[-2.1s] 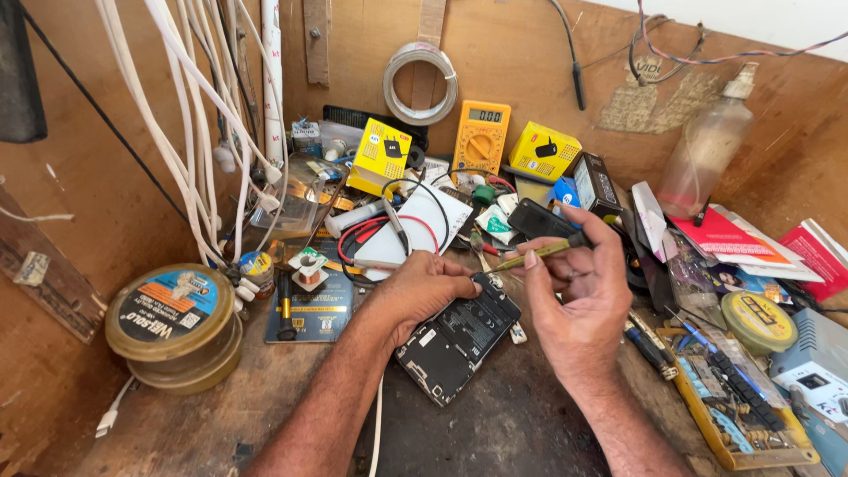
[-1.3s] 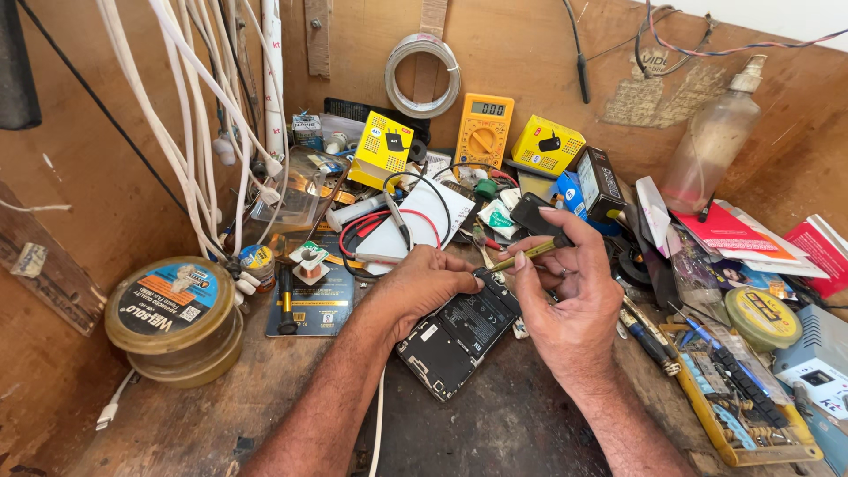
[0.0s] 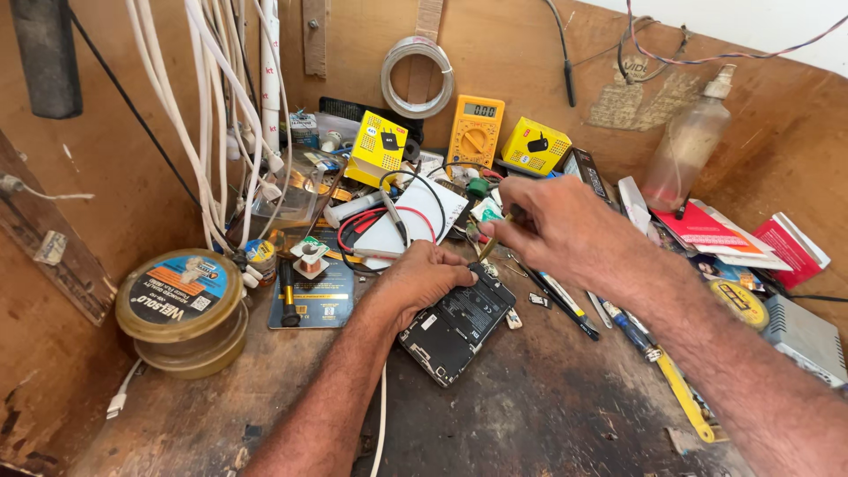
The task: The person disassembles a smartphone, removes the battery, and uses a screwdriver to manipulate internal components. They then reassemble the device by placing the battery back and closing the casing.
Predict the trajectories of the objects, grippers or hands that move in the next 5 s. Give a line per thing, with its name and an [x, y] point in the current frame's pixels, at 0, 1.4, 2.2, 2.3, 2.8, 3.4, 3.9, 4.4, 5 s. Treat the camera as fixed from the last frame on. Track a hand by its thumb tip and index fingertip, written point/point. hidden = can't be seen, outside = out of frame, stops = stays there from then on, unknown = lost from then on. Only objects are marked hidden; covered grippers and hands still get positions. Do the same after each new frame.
right hand: [495, 233]/[525, 227] [493, 254]/[519, 248] [507, 249]/[497, 237] [506, 249]/[499, 238] [494, 252]/[495, 239] [501, 254]/[491, 241] [498, 246]/[498, 242] [497, 247]/[495, 242] [493, 255]/[492, 243]

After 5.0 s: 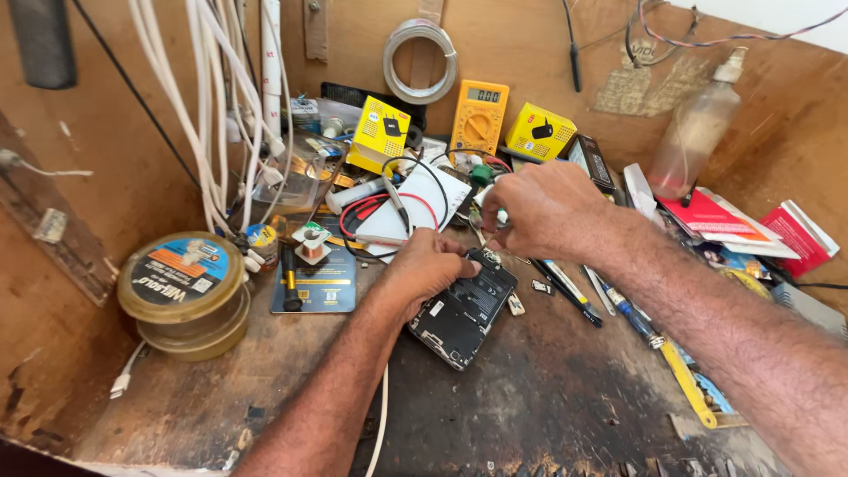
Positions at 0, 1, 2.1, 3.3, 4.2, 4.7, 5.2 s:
opened smartphone with exposed battery: [461, 307] [465, 294] [465, 284] [465, 275] [469, 274] [449, 223] [473, 227]
gold precision screwdriver: hidden [573, 224] [539, 258] [546, 257] [551, 261] [573, 282] [557, 280]
left hand: [476, 271]/[473, 263] [475, 249]/[478, 238] [465, 242]/[477, 216] [462, 229]/[470, 204] [473, 236]/[479, 206] [420, 190]/[407, 185] [444, 193]/[433, 183]
right hand: [501, 245]/[500, 233] [579, 240]/[569, 251] [539, 260]/[544, 259] [555, 256]/[553, 258] [541, 261]/[548, 254] [643, 251]/[600, 268] [502, 276]/[504, 283]

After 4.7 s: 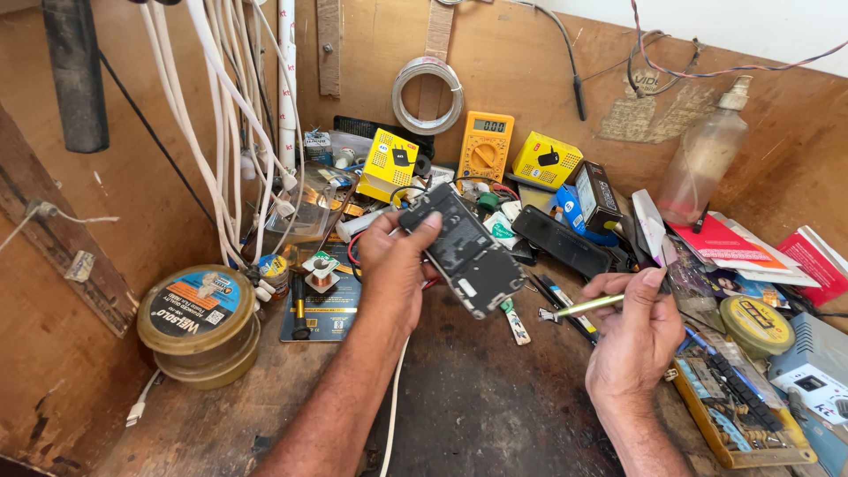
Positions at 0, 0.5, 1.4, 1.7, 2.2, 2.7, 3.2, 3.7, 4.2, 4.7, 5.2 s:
opened smartphone with exposed battery: [462, 249] [486, 253] [471, 242] [452, 241] [436, 239] [436, 238] [435, 236] [436, 239] [438, 235] [436, 232] [431, 230]
gold precision screwdriver: [590, 306] [573, 304] [648, 291] [600, 298] [530, 309] [530, 315] [508, 255] [483, 268] stops
left hand: [434, 217]/[420, 213] [457, 220]/[446, 210] [463, 236]/[479, 222] [416, 208]/[468, 217] [400, 211]/[444, 215] [407, 210]/[443, 216] [407, 210]/[442, 217] [398, 211]/[447, 214] [401, 216]/[444, 213] [405, 213]/[443, 211] [398, 211]/[438, 208]
right hand: [658, 273]/[616, 291] [517, 300]/[519, 308] [635, 268]/[602, 275] [540, 290]/[543, 286] [507, 316]/[526, 326] [511, 316]/[531, 326] [481, 257]/[502, 259] [506, 257]/[522, 211] [506, 250]/[503, 241] [500, 246]/[491, 242] [480, 257]/[472, 243]

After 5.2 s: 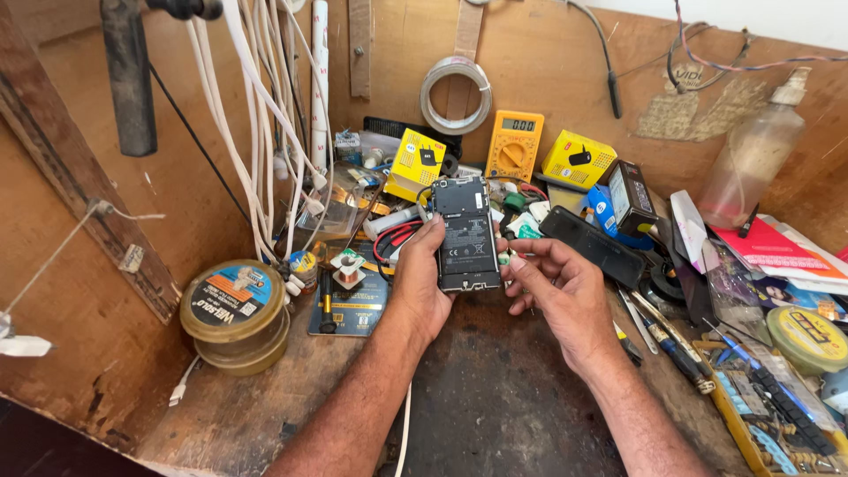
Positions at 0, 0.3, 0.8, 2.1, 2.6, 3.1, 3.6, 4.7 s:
opened smartphone with exposed battery: [466, 235] [467, 235] [469, 234] [470, 236] [472, 238] [473, 242] [477, 242] [482, 247]
left hand: [433, 215]/[473, 212] [409, 204]/[477, 211] [395, 198]/[481, 208] [412, 202]/[481, 210] [424, 209]/[475, 213] [424, 203]/[486, 216] [428, 202]/[492, 215] [440, 208]/[485, 210]
right hand: [516, 262]/[508, 248] [513, 266]/[506, 250] [513, 265]/[508, 251] [513, 266]/[508, 251] [513, 264]/[508, 250] [582, 236]/[576, 233] [603, 236]/[595, 242] [533, 263]/[536, 272]

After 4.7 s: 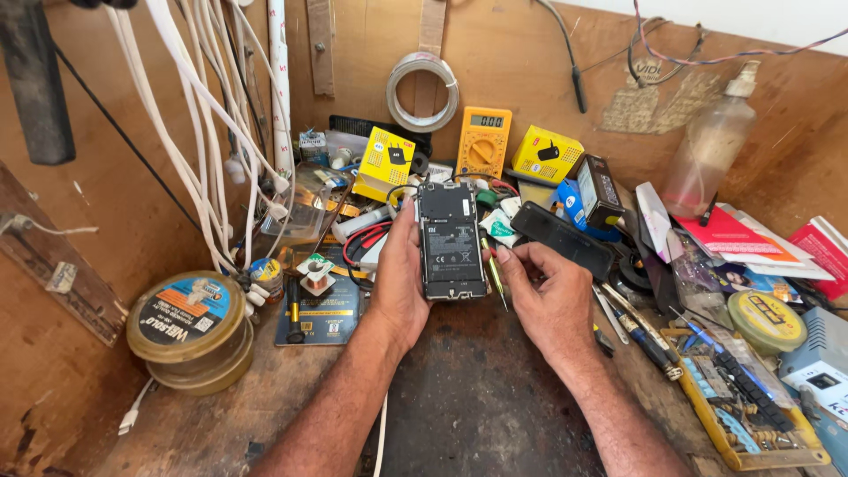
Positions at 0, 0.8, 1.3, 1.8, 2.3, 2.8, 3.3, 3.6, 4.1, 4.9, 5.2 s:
opened smartphone with exposed battery: [450, 241] [454, 249] [455, 249] [433, 247] [442, 247] [440, 246] [431, 245] [430, 245] [449, 260] stops
black phone back cover: [563, 240] [558, 233] [562, 231] [486, 233] [494, 260] [497, 261] [489, 253] [494, 244] [512, 211] [532, 213] [539, 219]
left hand: [406, 204]/[453, 204] [412, 202]/[463, 214] [417, 200]/[471, 219] [454, 222]/[446, 215] [459, 245]/[450, 220] [455, 237]/[447, 222] [447, 239]/[434, 217] [435, 223]/[431, 211] [427, 222]/[447, 241] [398, 207]/[440, 217] [398, 207]/[442, 217]
right hand: [501, 254]/[505, 263] [561, 274]/[580, 229] [569, 251]/[575, 237] [502, 267]/[497, 250] [535, 243]/[528, 238] [521, 261]/[517, 267] [550, 231]/[479, 264] [541, 235]/[484, 254] [549, 222]/[507, 228] [579, 215]/[532, 223] [588, 218]/[538, 224]

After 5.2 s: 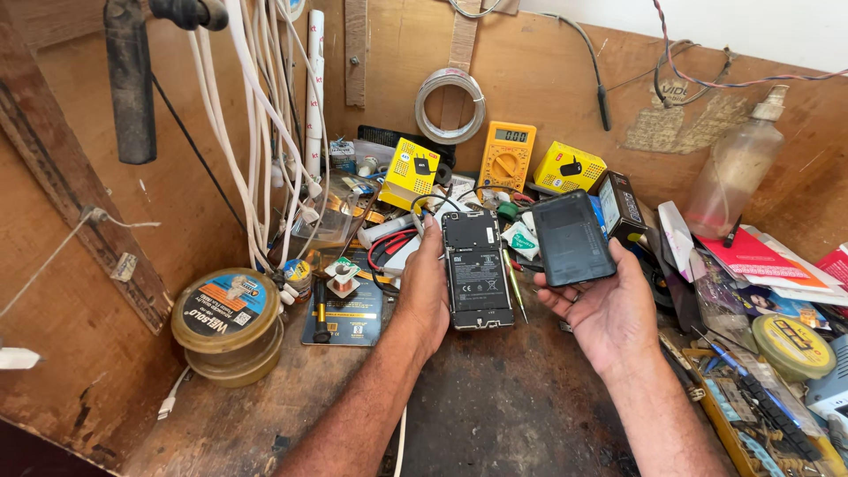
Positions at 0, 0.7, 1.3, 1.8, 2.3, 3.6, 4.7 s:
opened smartphone with exposed battery: [477, 269] [463, 266] [458, 271] [461, 268] [459, 269] [458, 268] [480, 270]
black phone back cover: [572, 238] [492, 254] [477, 264] [478, 261] [475, 262] [474, 264] [582, 257]
left hand: [428, 219]/[470, 231] [406, 218]/[468, 217] [404, 216]/[466, 218] [406, 212]/[477, 213] [403, 212]/[473, 208] [417, 223]/[458, 214] [446, 233]/[476, 226]
right hand: [616, 240]/[565, 243] [485, 291]/[508, 250] [467, 300]/[485, 255] [475, 293]/[489, 255] [476, 292]/[484, 256] [466, 300]/[479, 262] [568, 282]/[608, 256]

